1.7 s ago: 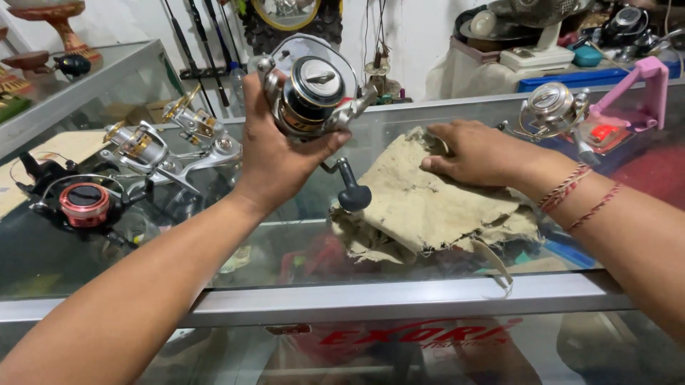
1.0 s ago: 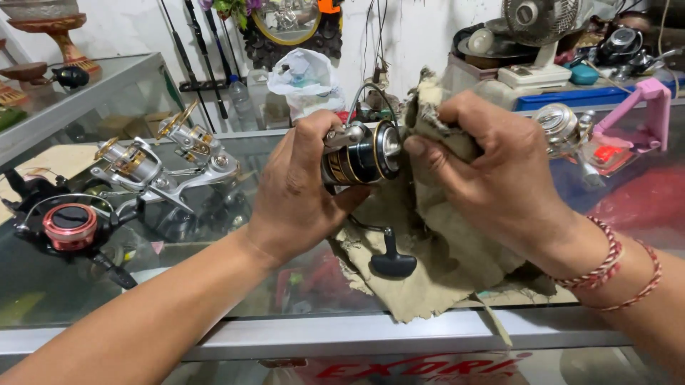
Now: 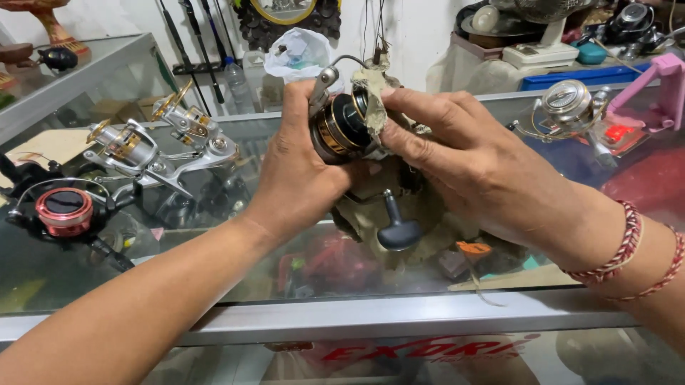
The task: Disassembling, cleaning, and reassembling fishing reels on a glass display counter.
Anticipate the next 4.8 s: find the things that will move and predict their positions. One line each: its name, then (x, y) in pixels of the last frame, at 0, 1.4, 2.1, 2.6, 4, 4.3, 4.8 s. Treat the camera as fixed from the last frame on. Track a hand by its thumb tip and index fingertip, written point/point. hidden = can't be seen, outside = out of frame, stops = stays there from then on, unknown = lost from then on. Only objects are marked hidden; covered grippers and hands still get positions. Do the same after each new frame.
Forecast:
silver spinning reel body: (330, 137) (243, 79) (316, 117) (335, 129) (356, 153) (347, 158) (347, 158)
tattered beige cloth: (412, 203) (443, 186) (386, 190) (407, 153) (431, 208) stops
round silver drag knob: hidden (241, 7) (313, 44) (350, 69) (415, 141) (410, 142) (408, 146)
black and gold spool: (345, 124) (242, 38) (316, 79) (342, 96) (386, 148) (380, 151) (379, 152)
crank handle with black knob: (395, 221) (267, 77) (329, 151) (374, 202) (412, 240) (409, 245) (406, 247)
left hand: (381, 166)/(334, 97) (299, 73)/(238, 46) (362, 121)/(318, 92) (377, 143)/(319, 77) (394, 175)/(358, 113) (390, 183)/(358, 123) (388, 185)/(353, 128)
right hand: (415, 155)/(384, 134) (473, 118)/(468, 123) (410, 149)/(373, 123) (410, 176)/(366, 147) (414, 145)/(424, 135) (428, 140)/(417, 143) (418, 138)/(402, 148)

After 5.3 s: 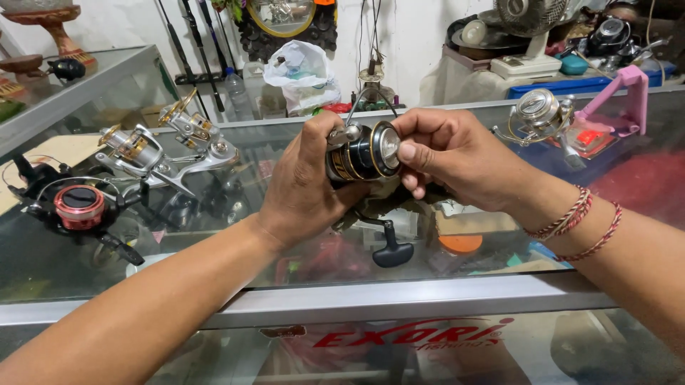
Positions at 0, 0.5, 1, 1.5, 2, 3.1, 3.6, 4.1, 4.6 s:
silver spinning reel body: (334, 158) (336, 158) (341, 164) (342, 163) (343, 165) (344, 168) (333, 155) (345, 167) (345, 167)
round silver drag knob: (390, 148) (392, 148) (401, 151) (404, 152) (407, 163) (411, 164) (396, 145) (409, 163) (410, 162)
black and gold spool: (363, 153) (366, 154) (374, 161) (376, 161) (378, 163) (381, 165) (368, 151) (381, 166) (380, 165)
crank handle with black knob: (391, 244) (394, 245) (398, 252) (400, 254) (402, 256) (404, 259) (399, 247) (404, 258) (404, 259)
right hand: (398, 148)/(388, 149) (397, 160)/(386, 140) (390, 162)/(395, 155) (394, 155)/(397, 154) (398, 150)/(404, 159) (406, 142)/(412, 165) (407, 159)/(387, 129) (402, 157)/(403, 156) (414, 134)/(415, 160)

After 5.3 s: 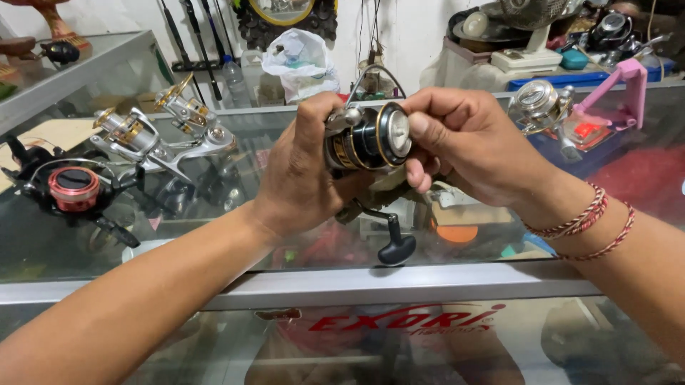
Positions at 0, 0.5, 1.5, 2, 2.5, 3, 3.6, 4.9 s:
silver spinning reel body: (332, 144) (335, 146) (325, 143) (330, 146) (330, 141) (312, 127) (267, 95) (313, 137)
tattered beige cloth: (387, 189) (387, 189) (387, 189) (387, 189) (387, 189) (387, 189) (348, 179) (233, 152)
round silver drag knob: (398, 133) (402, 138) (391, 129) (392, 134) (391, 126) hidden hidden (482, 184)
black and gold spool: (369, 138) (372, 142) (362, 136) (363, 141) (364, 136) (346, 116) (265, 54) (344, 98)
crank handle with black knob: (395, 237) (394, 238) (393, 234) (388, 232) (390, 229) (381, 214) (336, 149) (361, 215)
left hand: (385, 174)/(342, 110) (383, 175)/(344, 115) (382, 170)/(333, 107) (379, 169)/(336, 108) (376, 164)/(335, 102) (370, 161)/(317, 93) (317, 99)/(239, 46) (358, 165)/(318, 100)
right hand: (412, 127)/(395, 130) (402, 159)/(395, 128) (399, 142)/(384, 110) (407, 134)/(401, 133) (412, 129)/(407, 128) (495, 144)/(498, 155) (385, 208)/(361, 170) (352, 115)/(328, 68)

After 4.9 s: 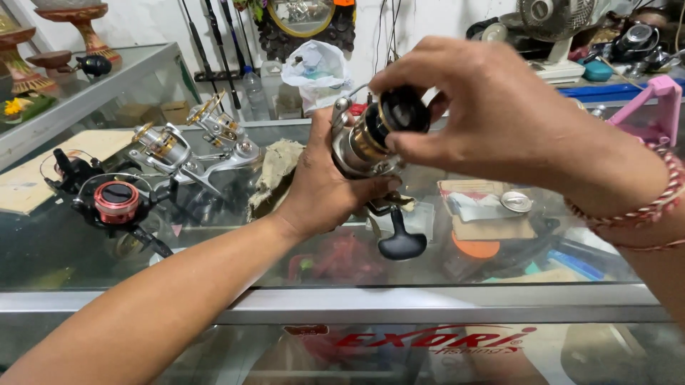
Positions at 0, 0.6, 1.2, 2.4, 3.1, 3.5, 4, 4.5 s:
silver spinning reel body: (353, 155) (360, 147) (359, 136) (452, 98) (433, 105) (509, 26) (494, 41) (474, 49)
black and gold spool: (392, 122) (472, 170) hidden hidden hidden (477, 178) stops
crank handle with black knob: (399, 233) (397, 237) (291, 203) (401, 85) (475, 259) (404, 137) (465, 46) (427, 48)
left hand: (398, 184)/(357, 120) (396, 183)/(345, 126) (375, 169)/(357, 89) (457, 56)/(447, 104) (522, 283)/(487, 222) (416, 172)/(421, 136) (508, 51)/(483, 68) (420, 18)/(417, 45)
right hand: (396, 137)/(373, 91) (459, 176)/(456, 143) (472, 190)/(429, 176) (475, 147)/(461, 88) (481, 158)/(457, 88) (541, 102)/(521, 26) (507, 116)/(520, 28) (505, 118)/(508, 33)

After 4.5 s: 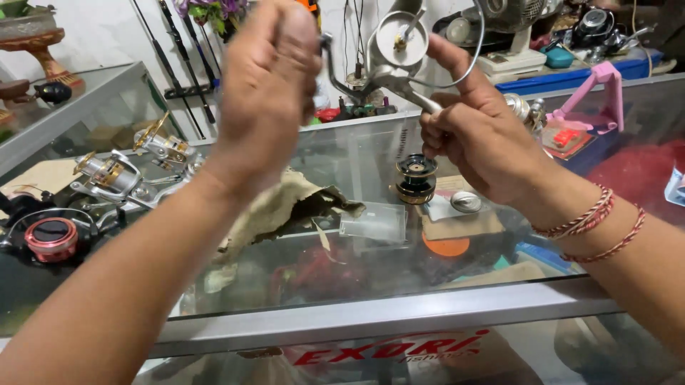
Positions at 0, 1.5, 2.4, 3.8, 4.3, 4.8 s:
silver spinning reel body: (398, 51) (405, 45) (445, 17) (439, 22) (435, 19) (429, 29)
crank handle with black knob: (326, 59) (324, 62) (330, 69) (383, 129) (403, 148) (396, 136)
left hand: (308, 31)/(319, 56) (313, 44)/(320, 73) (318, 95)/(324, 88) (380, 177)/(383, 172) (407, 190)/(412, 181) (396, 180)/(407, 172)
right hand: (437, 118)/(429, 33) (445, 91)/(435, 30) (474, 66)/outside (466, 77)/(477, 4) (468, 71)/outside (463, 80)/(464, 13)

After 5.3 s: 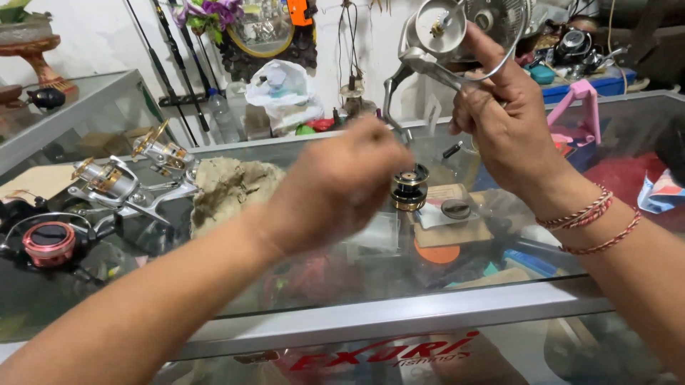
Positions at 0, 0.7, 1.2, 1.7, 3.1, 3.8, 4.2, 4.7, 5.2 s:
silver spinning reel body: (437, 34) (440, 37) (430, 51) (420, 50) (415, 55) (412, 58) (405, 71) (395, 82) (371, 109)
crank handle with black knob: (391, 120) (376, 131) (368, 136) (359, 134) (353, 143) (347, 183) (354, 192) (353, 200) (357, 200)
left hand: (374, 158)/(389, 161) (360, 162)/(371, 165) (358, 172)/(370, 172) (352, 171)/(366, 169) (357, 170)/(364, 131) (359, 145)/(369, 146) (369, 158)/(369, 164) (377, 168)/(379, 161) (380, 168)/(373, 66)
right hand: (463, 87)/(465, 25) (469, 87)/(472, 25) (461, 87)/(460, 26) (449, 99)/(455, 33) (452, 104)/(450, 42) (444, 102)/(438, 47) (439, 109)/(432, 62) (437, 117)/(422, 75) (420, 139)/(399, 97)

